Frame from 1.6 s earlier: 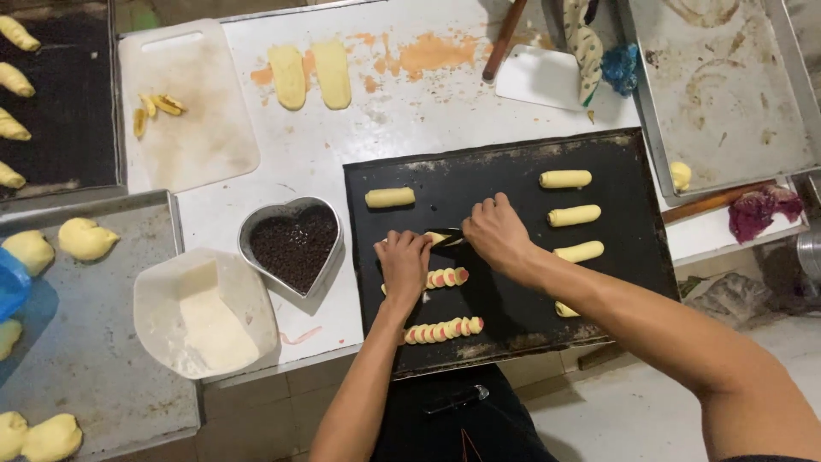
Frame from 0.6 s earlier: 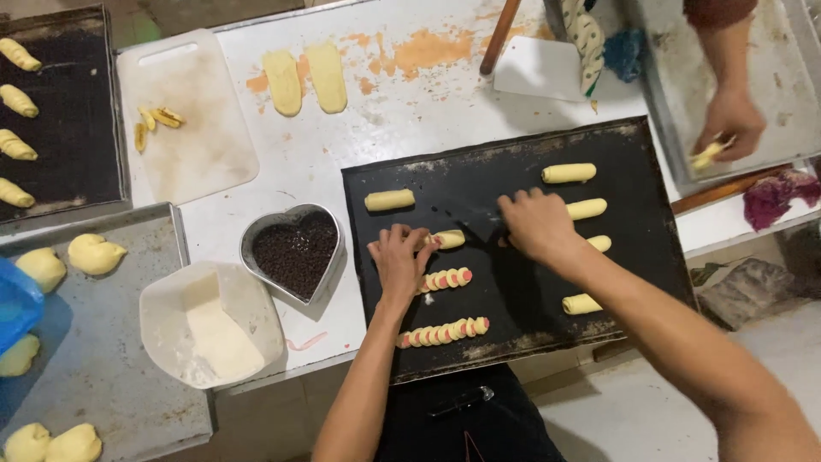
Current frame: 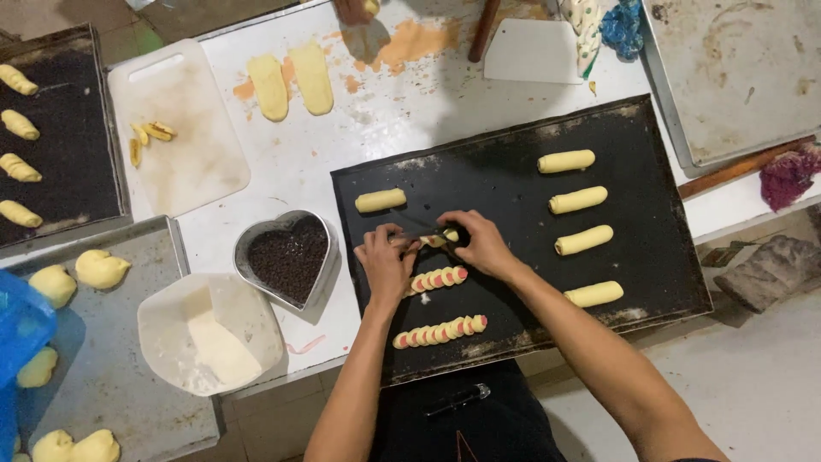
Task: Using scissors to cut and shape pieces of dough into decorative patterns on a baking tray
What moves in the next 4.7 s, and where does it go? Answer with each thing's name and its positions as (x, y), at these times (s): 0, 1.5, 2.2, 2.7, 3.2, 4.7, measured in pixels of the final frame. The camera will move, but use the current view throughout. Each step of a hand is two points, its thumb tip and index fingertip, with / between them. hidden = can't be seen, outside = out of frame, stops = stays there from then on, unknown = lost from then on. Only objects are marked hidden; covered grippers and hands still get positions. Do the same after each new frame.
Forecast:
black-handled scissors: (436, 228) (494, 224) (440, 233) (486, 230) (465, 232) (454, 226)
left hand: (417, 242)/(410, 249) (449, 243)/(437, 231) (428, 237)/(421, 242) (446, 240)/(444, 243) (445, 238)/(449, 231) (440, 235)/(435, 239)
right hand: (454, 252)/(441, 220) (526, 231)/(522, 196) (464, 249)/(448, 217) (512, 237)/(502, 217) (502, 222)/(505, 232) (477, 239)/(461, 211)

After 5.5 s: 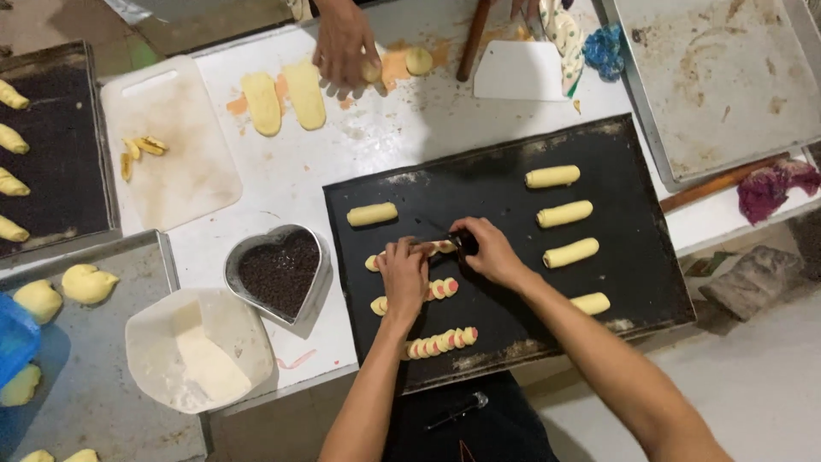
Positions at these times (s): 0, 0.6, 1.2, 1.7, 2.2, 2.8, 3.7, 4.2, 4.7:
black-handled scissors: (446, 241) (482, 249) (462, 247) (508, 243) (493, 248) (495, 254) (490, 248) (522, 228) (644, 236)
left hand: (426, 254)/(425, 262) (444, 250)/(441, 254) (440, 251)/(445, 252) (463, 258)/(449, 245) (443, 248)/(437, 250) (454, 251)/(453, 253) (454, 253)/(463, 249) (475, 255)/(463, 238) (450, 242)/(444, 235)
right hand: (466, 261)/(454, 231) (515, 258)/(503, 234) (498, 241)/(501, 250) (533, 254)/(533, 218) (495, 270)/(495, 237) (519, 247)/(510, 238) (514, 235)/(517, 240) (535, 212)/(531, 210) (642, 268)/(646, 231)

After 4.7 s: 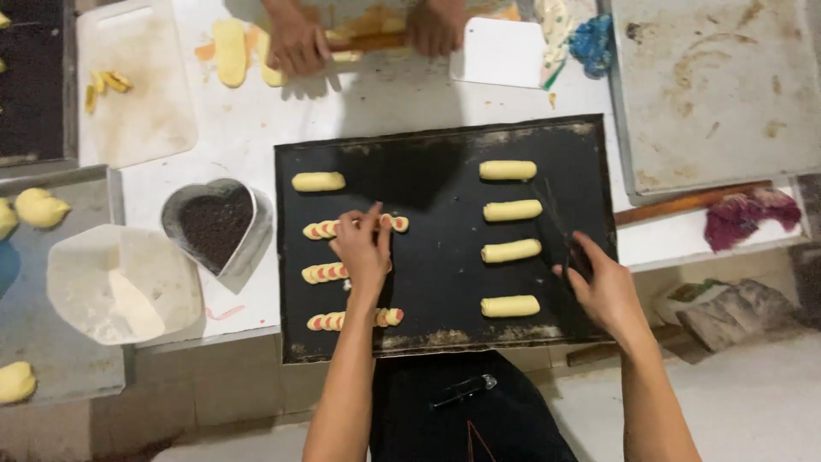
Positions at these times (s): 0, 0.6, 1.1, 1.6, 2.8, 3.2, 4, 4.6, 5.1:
black-handled scissors: (564, 239) (582, 252) (582, 257) stops
sausage-filled dough roll: (357, 227) (354, 233) (346, 229) (350, 236) (341, 233) (346, 234) stops
left hand: (385, 218)/(381, 210) (386, 228)/(381, 235) (387, 248)/(386, 238) (401, 237)/(394, 243) (386, 238)/(371, 239) (391, 244)/(374, 246) (403, 256)/(368, 253) (342, 411)/(312, 426) (327, 406)/(298, 415)
right hand: (563, 272)/(578, 235) (582, 280)/(597, 279) (525, 220)/(535, 211) (398, 230)/(388, 223) (368, 234)/(373, 225) (382, 220)/(375, 211) (374, 216)/(356, 207) (348, 266)/(316, 242) (329, 176)/(292, 170)

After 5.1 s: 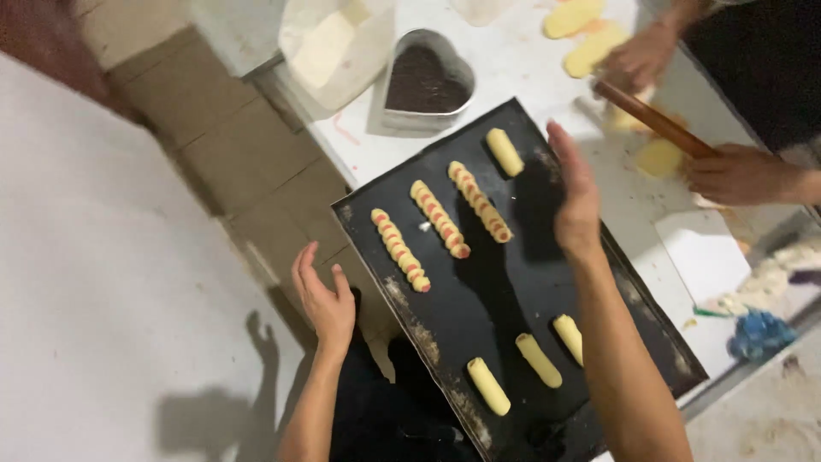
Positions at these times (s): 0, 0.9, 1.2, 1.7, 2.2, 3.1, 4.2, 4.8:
black-handled scissors: (564, 434) (564, 434) (564, 434) (559, 429) (542, 448) (510, 245) (507, 181) (499, 178)
sausage-filled dough roll: (504, 153) (515, 156) (523, 164) (518, 165) (521, 148) (521, 148) (514, 150) (517, 143)
heart-shaped tin of chocolate sprinkles: (427, 81) (427, 81) (427, 81) (427, 81) (427, 75) (439, 6) stops
left hand: (332, 267)/(314, 246) (462, 169)/(520, 131) (510, 143)/(525, 146) (503, 147)/(518, 141) (441, 114)/(450, 101) (491, 141)/(514, 126) (498, 140)/(508, 133) (505, 134)/(515, 131)
right hand: (583, 166)/(555, 127) (521, 174)/(548, 158) (525, 174)/(545, 159) (555, 431)/(573, 441) (533, 444)/(554, 442) (499, 222)/(533, 212) (534, 183)/(531, 189) (520, 188)/(523, 186)

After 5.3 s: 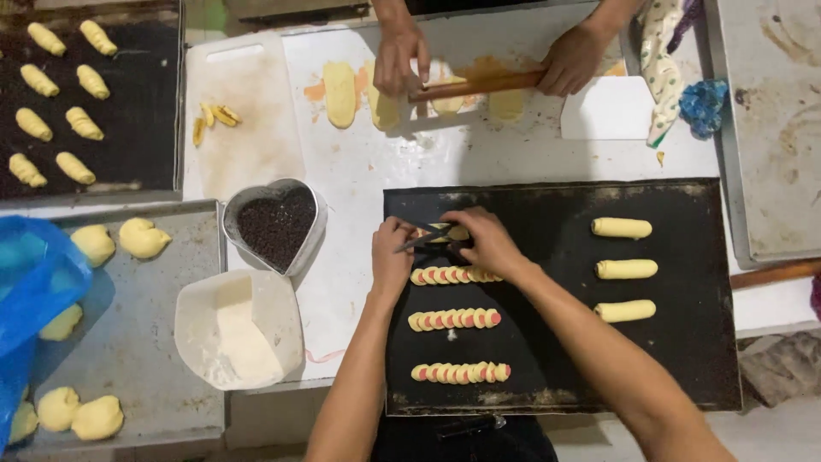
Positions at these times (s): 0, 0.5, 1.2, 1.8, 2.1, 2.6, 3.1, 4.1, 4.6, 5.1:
black-handled scissors: (439, 235) (449, 231) (462, 229) (444, 232) (499, 219) (450, 216) (524, 227) (541, 323) (481, 283) (437, 263)
sausage-filled dough roll: (441, 232) (444, 233) (447, 230) (439, 225) (450, 229) (445, 230) (414, 275) stops
left hand: (410, 235)/(415, 228) (412, 230)/(415, 228) (434, 230)/(429, 231) (432, 232)/(436, 219) (438, 236)/(431, 222) (426, 233)/(419, 234) (388, 263)/(382, 251) (348, 312)/(345, 295) (343, 291)/(341, 301) (408, 270)/(406, 276)
right hand: (459, 251)/(443, 215) (470, 243)/(456, 211) (487, 218)/(486, 217) (469, 230)/(472, 236) (511, 235)/(514, 203) (462, 240)/(451, 206) (523, 252)/(525, 217) (540, 324)/(549, 295) (506, 313)/(496, 276) (467, 259)/(470, 262)

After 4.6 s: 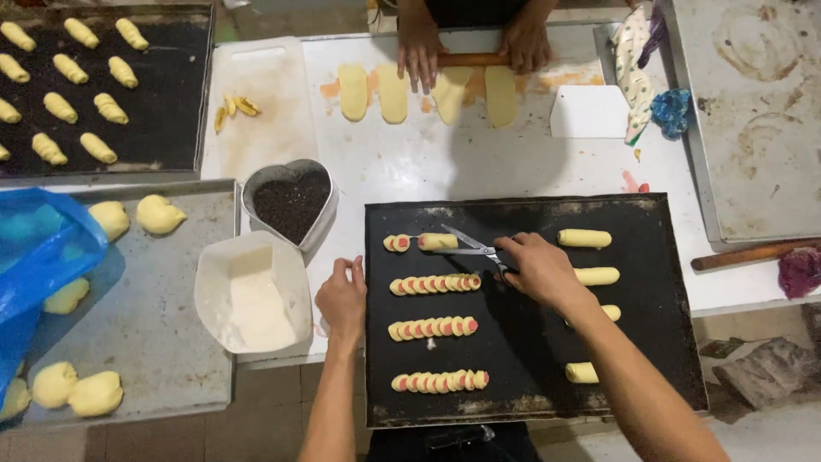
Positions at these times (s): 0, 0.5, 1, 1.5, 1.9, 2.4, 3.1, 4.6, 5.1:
black-handled scissors: (485, 252) (441, 243) (432, 244) (483, 233) (452, 240) (448, 233) (454, 234) (481, 259) (430, 240)
left hand: (356, 260)/(353, 271) (416, 245)/(414, 250) (414, 244)/(421, 239) (421, 248)/(411, 239) (421, 254)/(414, 231) (416, 263)/(409, 238) (428, 247)/(429, 251) (431, 246)/(420, 239) (423, 247)/(408, 246)
right hand: (509, 277)/(498, 245) (469, 238)/(472, 241) (464, 240)/(466, 251) (501, 258)/(502, 227) (458, 260)/(451, 222) (446, 253)/(449, 218) (447, 260)/(452, 220) (499, 277)/(492, 252) (450, 257)/(437, 227)

